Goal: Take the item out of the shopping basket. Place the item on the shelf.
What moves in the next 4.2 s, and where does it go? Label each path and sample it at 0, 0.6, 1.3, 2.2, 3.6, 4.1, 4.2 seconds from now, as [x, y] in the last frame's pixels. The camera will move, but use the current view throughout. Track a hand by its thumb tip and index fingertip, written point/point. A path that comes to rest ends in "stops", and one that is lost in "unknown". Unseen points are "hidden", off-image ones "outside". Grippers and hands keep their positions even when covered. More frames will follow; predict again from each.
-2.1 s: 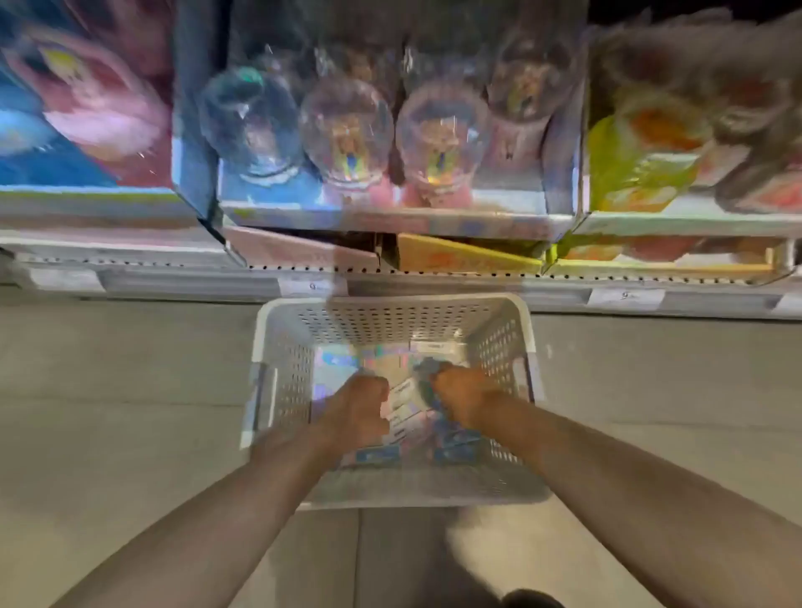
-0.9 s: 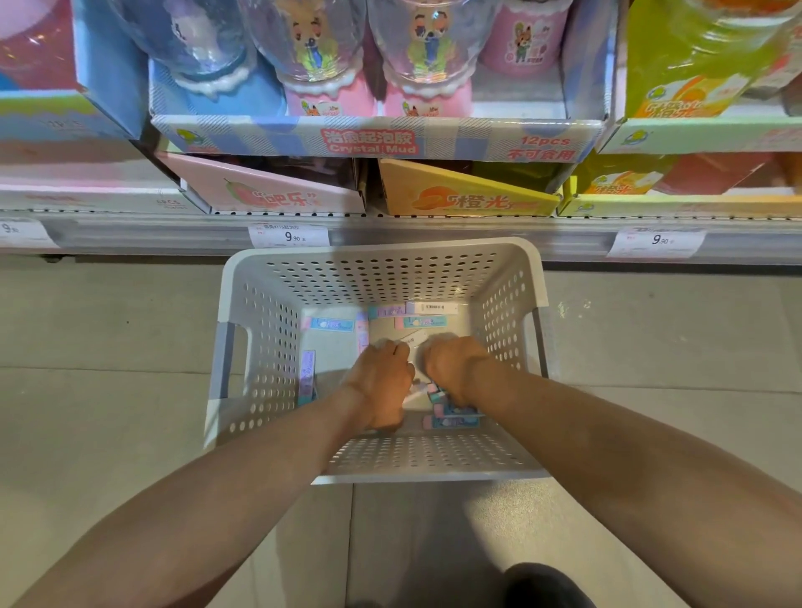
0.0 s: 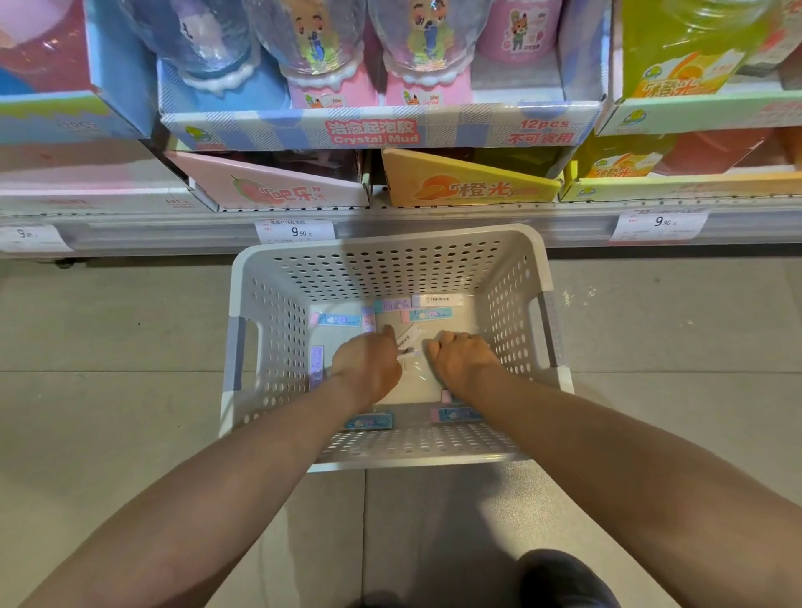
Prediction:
left hand: [390, 351]/[384, 333] [400, 357]/[386, 351] [368, 404]/[366, 398] [370, 265]/[316, 273] unknown
right hand: [461, 376]/[441, 340] [449, 360]/[429, 349] [453, 370]/[440, 357] [408, 246]/[410, 249] unknown

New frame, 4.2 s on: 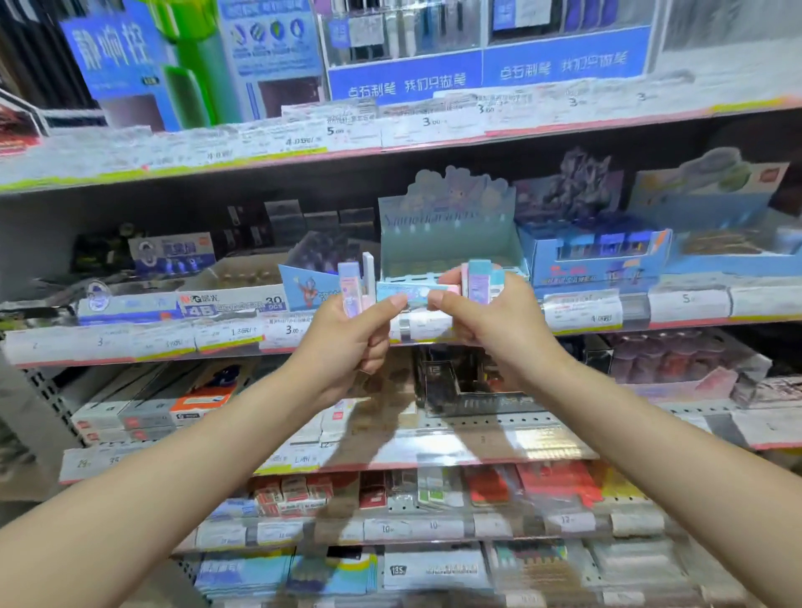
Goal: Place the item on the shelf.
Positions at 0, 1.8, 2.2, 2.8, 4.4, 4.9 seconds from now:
blue eraser with pink end: [417, 295] [398, 240] [397, 242] [397, 244] hidden [385, 222]
purple eraser with teal end: [479, 285] [393, 203] [394, 209] [404, 203] [407, 242] [398, 230]
blue eraser with pink end: [370, 277] hidden hidden [390, 288] [386, 192] [380, 240]
pink eraser with purple end: [351, 288] hidden hidden [378, 292] [370, 202] [366, 246]
right hand: [430, 295]/[441, 288] [391, 223]/[389, 205] [391, 232]/[391, 210] [385, 229]/[399, 230] [386, 241]/[395, 242] [393, 215]/[388, 204]

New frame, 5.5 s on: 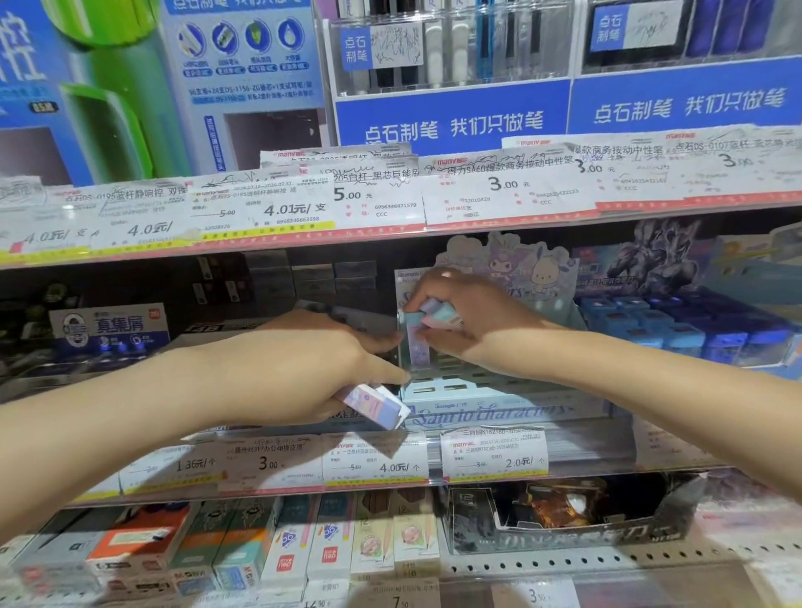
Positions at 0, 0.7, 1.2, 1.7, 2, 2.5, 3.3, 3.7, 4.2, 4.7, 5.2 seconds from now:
blue eraser with pink end: [432, 320] [441, 324] [448, 328] [428, 328] [420, 306] [419, 331] [421, 353] hidden hidden hidden hidden
purple eraser with teal end: [445, 312] [484, 313] [473, 305] [462, 298] [468, 274] [452, 300] [453, 310] [475, 318] [431, 333] [424, 352] [429, 340]
pink eraser with purple end: hidden hidden hidden hidden hidden hidden hidden hidden [459, 313] [464, 281] [460, 289]
blue eraser with pink end: [393, 402] [409, 356] [424, 303] [418, 303] [406, 301] [403, 342] [398, 409] [419, 334] [401, 297] [405, 292] [398, 378]
pink eraser with purple end: [372, 405] [377, 365] [400, 309] [394, 304] [384, 303] [381, 342] [376, 406] [380, 346] [379, 299] [378, 296] [378, 387]
left hand: [382, 362]/[408, 346] [381, 361]/[395, 360] [451, 333]/[389, 369] [431, 350]/[382, 370] [412, 337]/[370, 366] unknown
right hand: [412, 329]/[402, 310] [416, 278]/[430, 304] [412, 242]/[398, 274] [409, 253]/[412, 292] [415, 301]/[408, 271] [415, 318]/[407, 294] [410, 331]/[406, 327] [441, 286]/[448, 301] [405, 286]/[405, 307] [399, 314]/[422, 331] [426, 317]/[427, 312]

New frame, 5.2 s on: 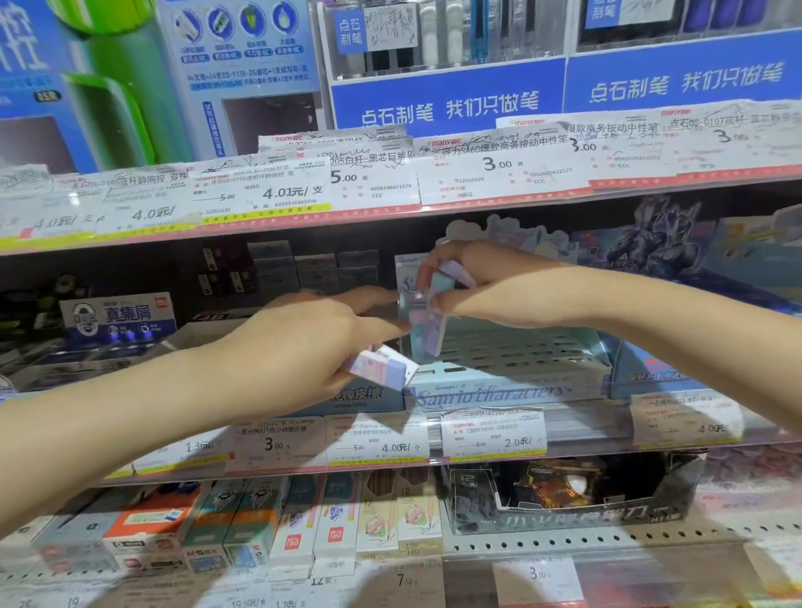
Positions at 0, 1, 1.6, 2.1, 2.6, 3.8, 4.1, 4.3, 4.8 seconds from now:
pink eraser with purple end: [459, 273] [452, 299] [475, 298] [428, 306] [422, 333] [422, 350] stops
blue eraser with pink end: [399, 361] [381, 382] [393, 368] [398, 297] [405, 300] [395, 403] [400, 395] [420, 345] [414, 307]
pink eraser with purple end: [378, 370] [362, 385] [370, 373] [371, 297] [377, 304] [372, 402] [372, 393] [377, 350] [358, 291]
left hand: [341, 382]/[400, 348] [363, 361]/[423, 324] [343, 358]/[416, 330] [426, 317]/[419, 361] [425, 327]/[400, 362] [354, 373]/[428, 357] [365, 377]/[427, 365] [388, 357]/[371, 377] [405, 344]/[381, 370]
right hand: [425, 301]/[427, 297] [413, 331]/[399, 306] [459, 274]/[433, 294] [422, 283]/[410, 276] [405, 284]/[410, 267] [405, 327]/[408, 325] [435, 313]/[397, 314] [441, 300]/[403, 281] [421, 302]/[428, 296]

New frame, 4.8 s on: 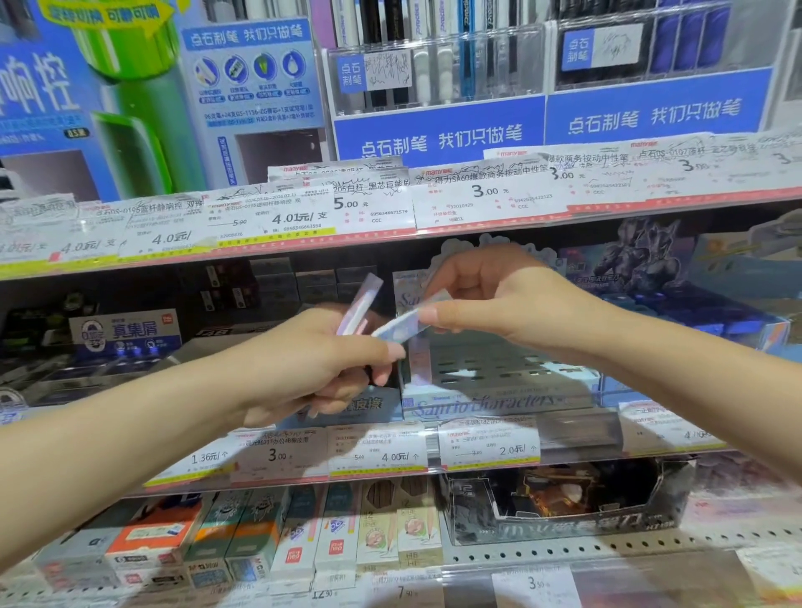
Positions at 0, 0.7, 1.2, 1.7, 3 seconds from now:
blue eraser with pink end: [411, 321] [454, 309] [443, 323] [438, 322] [441, 332]
pink eraser with purple end: [358, 306] [372, 325] [377, 357] stops
left hand: [403, 356]/[381, 381] [370, 336]/[392, 357] [375, 349]/[432, 310] [384, 346]/[429, 307] [382, 352]/[427, 313]
right hand: [418, 316]/[424, 310] [442, 309]/[425, 278] [438, 316]/[435, 296] [435, 314]/[427, 295] [470, 291]/[427, 301]

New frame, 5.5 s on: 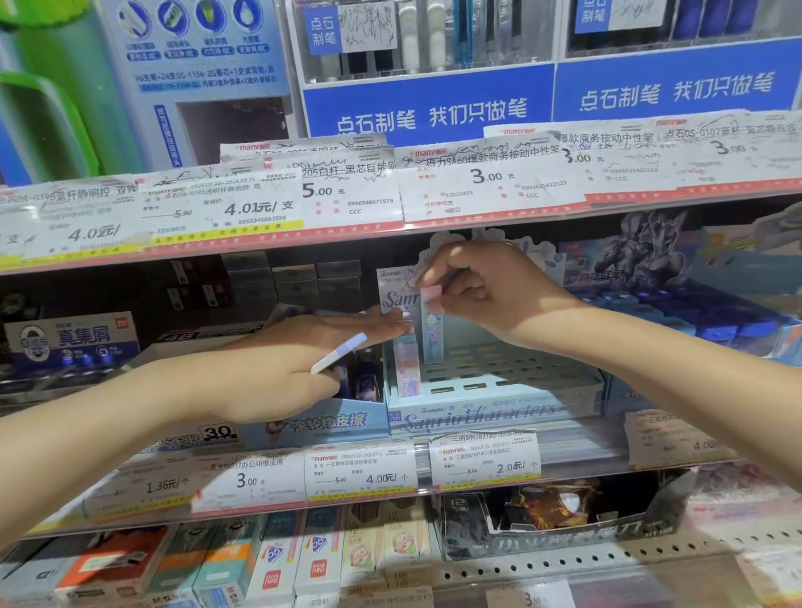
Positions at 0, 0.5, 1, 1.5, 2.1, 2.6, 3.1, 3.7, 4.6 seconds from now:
blue eraser with pink end: [432, 325] [430, 327] [434, 343] [436, 353] [436, 353] hidden hidden hidden hidden
pink eraser with purple end: hidden hidden [341, 344] [357, 304] [397, 323] [445, 308] [438, 333] [437, 343] [472, 360]
right hand: [427, 301]/[422, 290] [421, 303]/[414, 300] [450, 300]/[412, 312] [383, 324]/[353, 268] [403, 317]/[387, 276] [433, 296]/[420, 244] [424, 316]/[426, 295] [463, 309]/[420, 306] [493, 358]/[471, 347]

